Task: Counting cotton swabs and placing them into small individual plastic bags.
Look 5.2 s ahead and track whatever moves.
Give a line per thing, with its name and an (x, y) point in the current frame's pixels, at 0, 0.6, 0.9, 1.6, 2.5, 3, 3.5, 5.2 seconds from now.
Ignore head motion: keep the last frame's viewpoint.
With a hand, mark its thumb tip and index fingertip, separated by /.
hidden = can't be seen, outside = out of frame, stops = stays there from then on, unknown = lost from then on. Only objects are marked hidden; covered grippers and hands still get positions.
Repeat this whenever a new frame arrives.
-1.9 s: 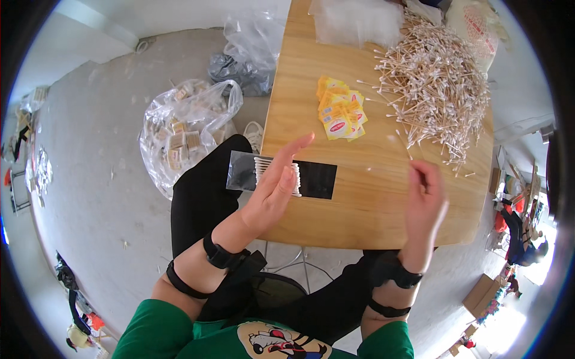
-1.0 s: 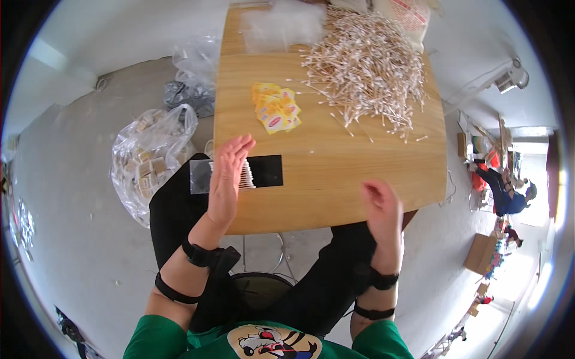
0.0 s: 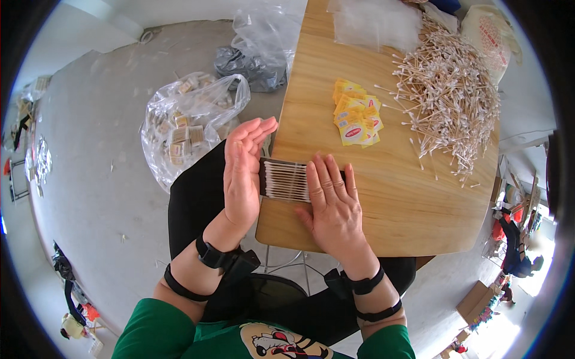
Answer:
left hand: (235, 146)/(260, 118) (229, 150)/(266, 116) (243, 151)/(274, 117) (246, 160)/(277, 117) unknown
right hand: (299, 208)/(311, 165) (277, 214)/(314, 168) unknown

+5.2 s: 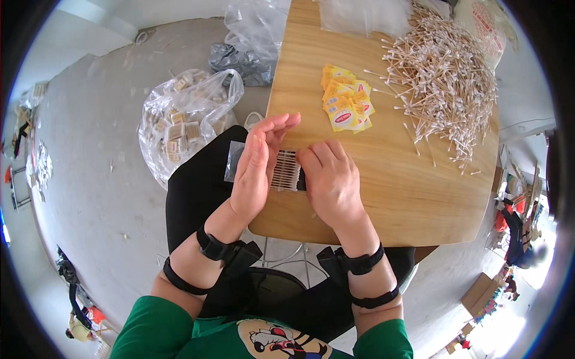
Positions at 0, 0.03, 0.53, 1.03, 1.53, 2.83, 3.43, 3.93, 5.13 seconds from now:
row of cotton swabs: (284, 170) (284, 170) (283, 169) (286, 170) (290, 170) (289, 171) (290, 171) (282, 169) (269, 163)
yellow label card: hidden hidden hidden hidden hidden (361, 122) (378, 119) (329, 165) (276, 173)
single cotton swab: hidden hidden hidden (356, 164) (355, 164) hidden (391, 153) stops
left hand: (257, 138)/(287, 113) (257, 138)/(287, 113) (256, 138)/(283, 113) (260, 140)/(285, 116) (295, 158)/(296, 137) (265, 137)/(285, 120) (267, 134)/(290, 121) (246, 129)/(273, 115) (229, 124)/(260, 109)
right hand: (309, 170)/(302, 159) (308, 170)/(302, 159) (306, 169)/(306, 162) (386, 172)/(386, 168) (368, 171)/(373, 168) (369, 121)/(373, 120) (390, 123)/(389, 124) (351, 157)/(348, 154) (301, 165)/(303, 161)

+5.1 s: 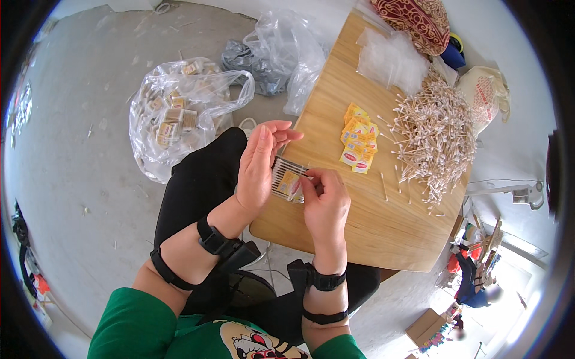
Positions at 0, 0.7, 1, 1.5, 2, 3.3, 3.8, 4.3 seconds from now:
row of cotton swabs: (282, 173) (284, 173) (283, 173) (280, 172) (263, 174) stops
left hand: (261, 128)/(289, 123) (264, 130)/(293, 125) (260, 128)/(294, 124) (260, 127)/(290, 121) (322, 181)/(329, 181) (352, 206)/(366, 195) (347, 208)/(361, 202) (353, 207)/(365, 199)
right hand: (305, 181)/(308, 178) (272, 204)/(310, 169) (267, 201)/(309, 168) (262, 199)/(305, 168) (371, 193)/(393, 186) (385, 188)/(393, 183) (386, 199)/(392, 197) (380, 196)/(386, 195)

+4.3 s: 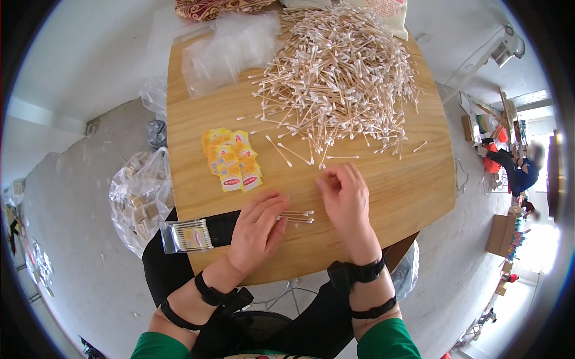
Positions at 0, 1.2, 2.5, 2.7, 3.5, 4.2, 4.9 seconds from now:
single cotton swab: (342, 157) (308, 186) hidden hidden hidden hidden hidden
single cotton swab: hidden hidden hidden hidden (299, 154) (291, 198) hidden
left hand: (283, 218)/(286, 205) (285, 223)/(287, 205) (279, 218)/(281, 202) (277, 214)/(278, 195) (283, 218)/(285, 200) (278, 216)/(275, 192) (278, 217)/(278, 198)
right hand: (315, 185)/(321, 179) (324, 190)/(326, 185) (325, 180)/(326, 172) (307, 205)/(307, 199) (309, 174)/(314, 170) (309, 192)/(311, 189) (322, 170)/(325, 165)

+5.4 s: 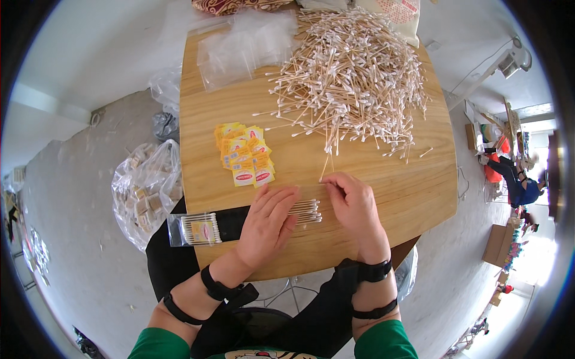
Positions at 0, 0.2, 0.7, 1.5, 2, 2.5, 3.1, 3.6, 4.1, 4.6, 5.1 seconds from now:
row of cotton swabs: (303, 212) (302, 212) (301, 212) (299, 210) (296, 210) (281, 213) (282, 211) stops
left hand: (290, 216)/(297, 195) (292, 217)/(296, 195) (292, 216)/(294, 194) (283, 208)/(283, 190) (268, 208)/(280, 179) (251, 207)/(266, 178) (270, 209)/(282, 178) stops
right hand: (329, 185)/(328, 179) (340, 183)/(341, 176) (339, 175)/(341, 173) (313, 193)/(314, 189) (323, 192)/(310, 172) (313, 195)/(296, 175) (299, 253)/(299, 251) (315, 237)/(306, 229) (314, 232)/(303, 225) (314, 230)/(302, 218) (316, 225)/(304, 211)

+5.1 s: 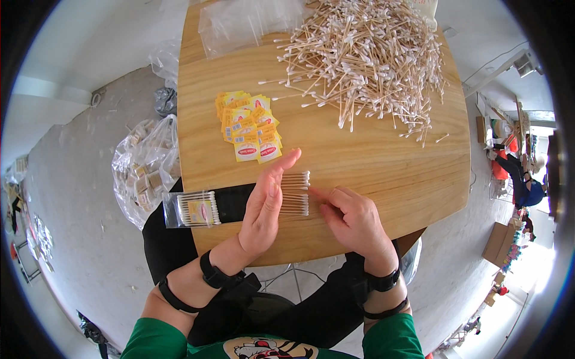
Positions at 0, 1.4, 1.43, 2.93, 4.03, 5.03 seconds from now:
row of cotton swabs: (199, 208) (199, 208) (199, 208) (199, 208) (204, 209) (173, 215)
yellow label card: (200, 211) (200, 211) (200, 211) (200, 211) (206, 210) (178, 215)
row of cotton swabs: (293, 193) (293, 197) (293, 197) (257, 195) (237, 200) (203, 209)
left hand: (276, 186)/(293, 155) (277, 185)/(296, 158) (277, 184)/(296, 158) (185, 179)/(174, 159) unknown
right hand: (325, 208)/(313, 192) (350, 180)/(341, 167) (355, 177)/(346, 165) (267, 209)/(266, 175) (244, 216)/(236, 180) (224, 209)/(226, 165)

